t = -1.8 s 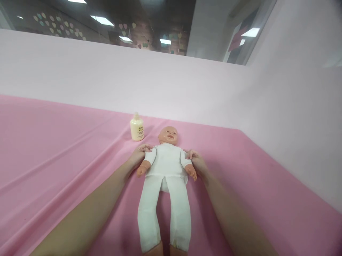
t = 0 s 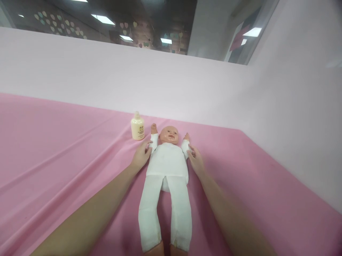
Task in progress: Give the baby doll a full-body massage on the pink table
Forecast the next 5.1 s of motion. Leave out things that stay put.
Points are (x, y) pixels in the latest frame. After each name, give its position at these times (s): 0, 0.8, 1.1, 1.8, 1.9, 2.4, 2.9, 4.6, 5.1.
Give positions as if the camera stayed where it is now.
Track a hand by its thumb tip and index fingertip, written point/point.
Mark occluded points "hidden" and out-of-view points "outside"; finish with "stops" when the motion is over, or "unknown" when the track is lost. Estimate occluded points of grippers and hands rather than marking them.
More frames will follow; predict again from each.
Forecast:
left hand: (152, 149)/(153, 143) (153, 150)/(152, 141) (152, 150)/(150, 138) (150, 152)/(150, 149) (150, 153)/(151, 148) (153, 148)/(150, 143) (151, 147)/(152, 142) (150, 152)/(150, 147) (149, 152)/(150, 146)
right hand: (188, 151)/(188, 145) (187, 152)/(187, 146) (189, 153)/(189, 144) (188, 157)/(189, 156) (188, 158)/(187, 154) (188, 150)/(191, 144) (188, 152)/(188, 145) (188, 156)/(191, 158) unknown

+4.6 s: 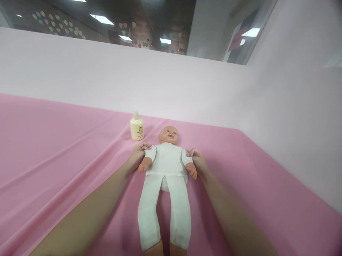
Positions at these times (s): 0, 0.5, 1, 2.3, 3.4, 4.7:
left hand: (150, 152)/(150, 147) (148, 152)/(150, 146) (152, 147)/(151, 142) (152, 148)/(150, 139) (149, 152)/(152, 148) (152, 149)/(151, 143)

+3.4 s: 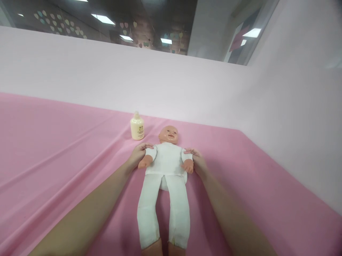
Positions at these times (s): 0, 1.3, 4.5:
right hand: (187, 153)/(185, 152) (187, 152)/(188, 145) unknown

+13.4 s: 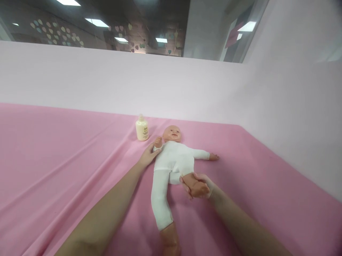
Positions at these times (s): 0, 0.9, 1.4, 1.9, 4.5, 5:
left hand: (161, 149)/(161, 142) (157, 148)/(159, 142) (159, 151)/(165, 145) (152, 144)/(150, 142) (162, 151)/(165, 145) unknown

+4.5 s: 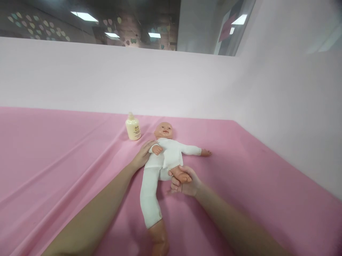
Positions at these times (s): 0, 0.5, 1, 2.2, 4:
right hand: (179, 167)/(171, 174) (189, 212)/(177, 216) (197, 177)/(193, 200) (192, 211)/(179, 216) unknown

